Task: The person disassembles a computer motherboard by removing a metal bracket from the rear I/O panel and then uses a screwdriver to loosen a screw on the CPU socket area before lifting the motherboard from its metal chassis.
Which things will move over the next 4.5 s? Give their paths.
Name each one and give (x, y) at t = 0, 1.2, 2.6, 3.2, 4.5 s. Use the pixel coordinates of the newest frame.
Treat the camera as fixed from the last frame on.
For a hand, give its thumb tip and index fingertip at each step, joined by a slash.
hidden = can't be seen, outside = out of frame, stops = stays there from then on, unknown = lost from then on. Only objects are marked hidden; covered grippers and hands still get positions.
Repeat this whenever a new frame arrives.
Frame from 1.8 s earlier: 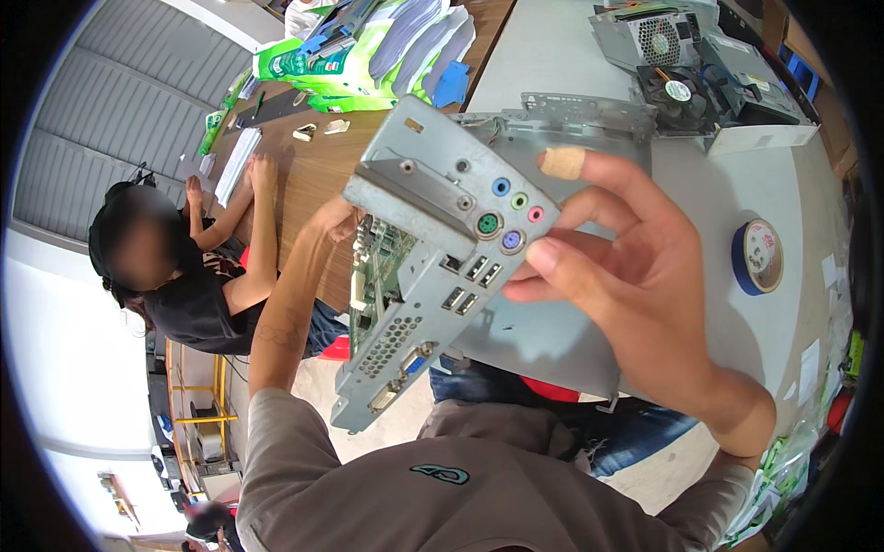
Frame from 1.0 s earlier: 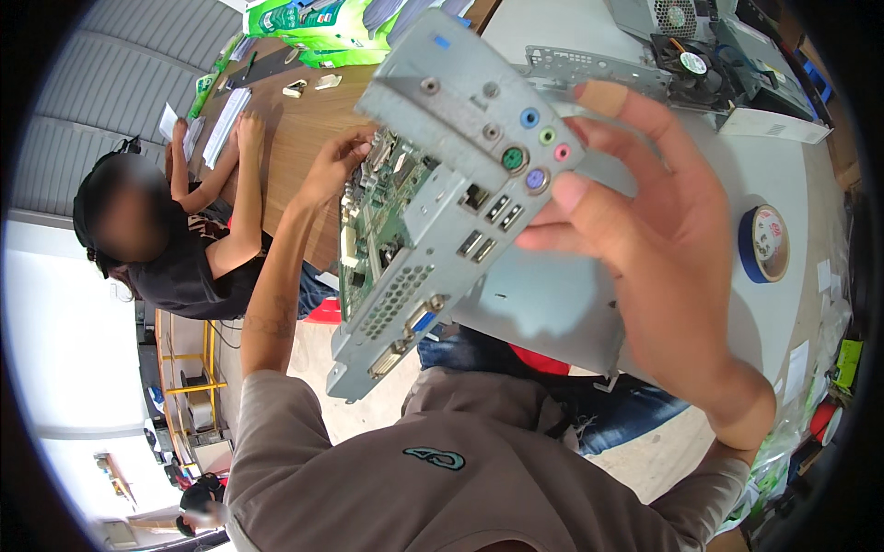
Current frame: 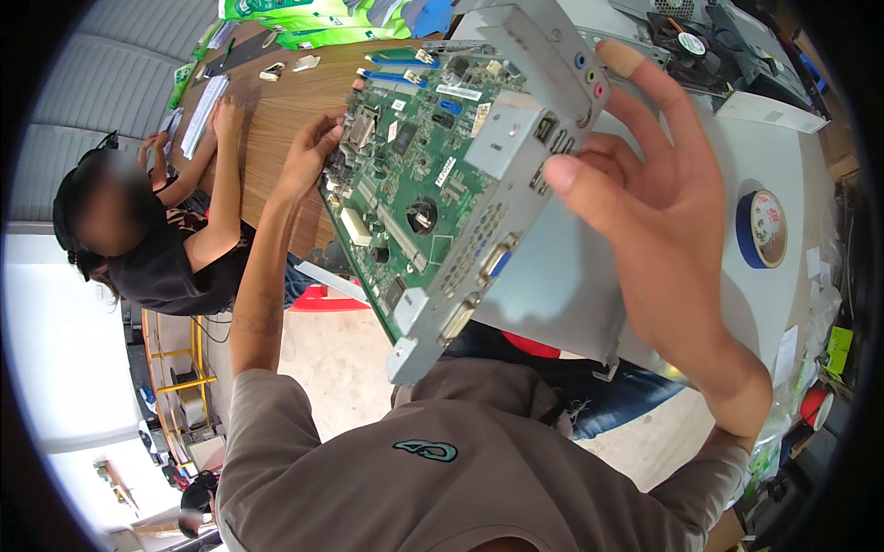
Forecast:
green motherboard with metal I/O bracket: (435, 186) (476, 161) (469, 157) (412, 121) (434, 149)
left hand: (343, 128)/(351, 115) (330, 149)/(339, 141) (308, 231)/(290, 206) (268, 222)/(279, 177) (336, 151)/(331, 160)
right hand: (564, 173)/(601, 54) (647, 198)/(665, 161) (628, 161)/(630, 126) (581, 87)/(632, 59) (661, 100)/(679, 49)

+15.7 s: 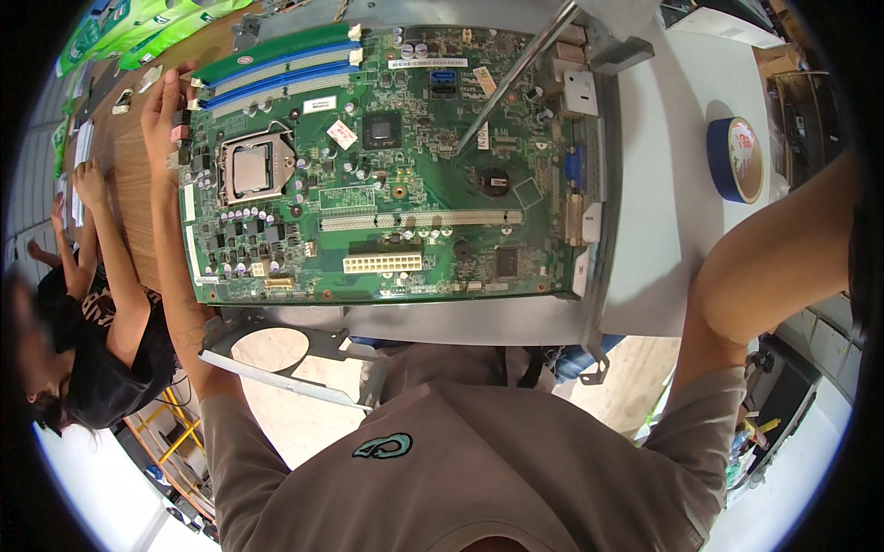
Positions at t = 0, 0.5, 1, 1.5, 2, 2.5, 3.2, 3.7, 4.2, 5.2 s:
green motherboard with metal I/O bracket: (387, 172) (382, 169) (385, 162) (375, 169) (376, 166) (362, 164) (651, 290) (637, 399) (683, 346) (756, 254)
yellow-handled screwdriver: hidden hidden (697, 193) (690, 226) (677, 268) stops
left hand: (174, 71)/(191, 63) (177, 73)/(199, 64) (173, 73)/(197, 59) (139, 108)/(176, 82) (158, 145)/(188, 112) (126, 118)/(171, 81) outside (674, 425)/(685, 371) (645, 362)/(627, 271) (232, 443)/(211, 453)

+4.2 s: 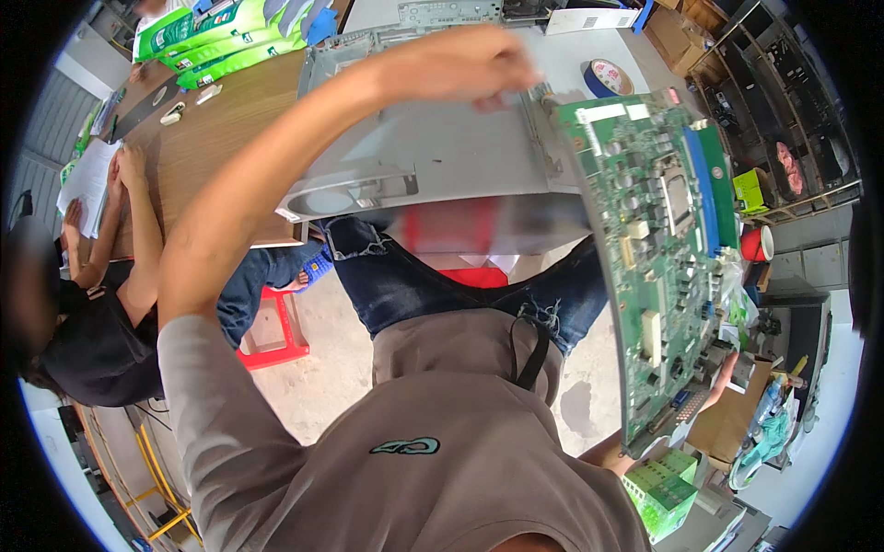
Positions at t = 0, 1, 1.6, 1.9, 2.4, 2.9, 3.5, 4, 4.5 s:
green motherboard with metal I/O bracket: (663, 262) (678, 156) (652, 157) (663, 167) (635, 136) (619, 121) (672, 157) (642, 264) (546, 299)
gray metal computer chassis: (435, 138) (435, 138) (435, 138) (435, 138) (435, 138) (435, 138) (435, 138) (435, 138) (450, 114)
left hand: (543, 89)/(528, 90) (302, 169)/(296, 141) (443, 163)/(451, 144) (444, 156)/(449, 149) (299, 344)/(292, 329) (326, 392)/(310, 376) (469, 287)/(461, 282) (368, 240)/(358, 187) (430, 166)/(422, 140)
right hand: (718, 369)/(728, 348) (734, 261)/(750, 248) (726, 259)/(736, 248) (727, 274)/(742, 263) (720, 244)/(736, 228) (723, 202)/(733, 188) (732, 236)/(749, 224) (699, 355)/(718, 345) (650, 365)/(645, 338)

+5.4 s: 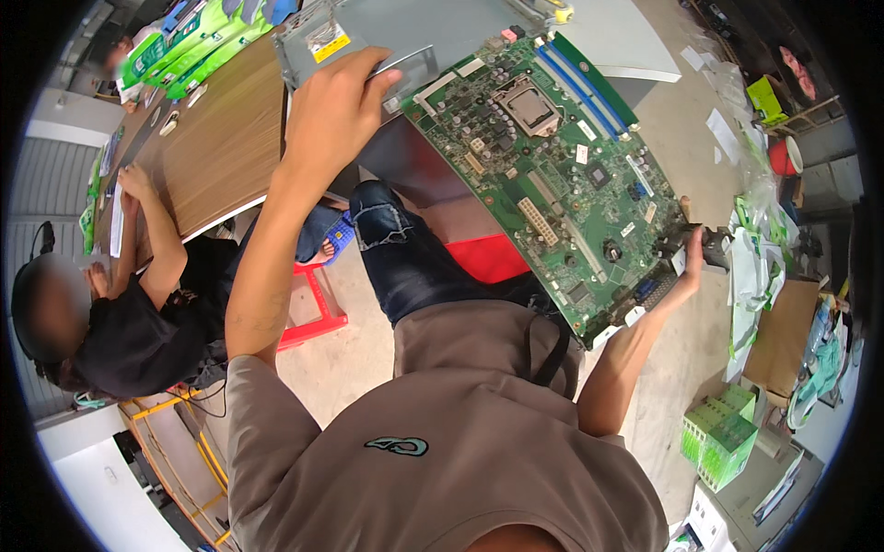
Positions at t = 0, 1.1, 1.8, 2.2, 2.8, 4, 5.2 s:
green motherboard with metal I/O bracket: (559, 186) (552, 177) (561, 165) (578, 155) (593, 150) (552, 175) (544, 217)
gray metal computer chassis: (401, 34) (398, 32) (472, 10) (472, 10) (472, 10) (472, 10) (395, 66)
left hand: (396, 74)/(384, 55) (385, 69)/(374, 58) (449, 18)/(438, 6) (535, 15)/(536, 14) (535, 15)/(535, 16) (462, 19)/outside (382, 80)/(377, 73)
right hand: (696, 230)/(682, 203) (695, 218)/(684, 188) (684, 228)/(677, 200) (684, 233)/(664, 213) (689, 214)/(667, 205) (691, 233)/(673, 213) (681, 284)/(705, 262)

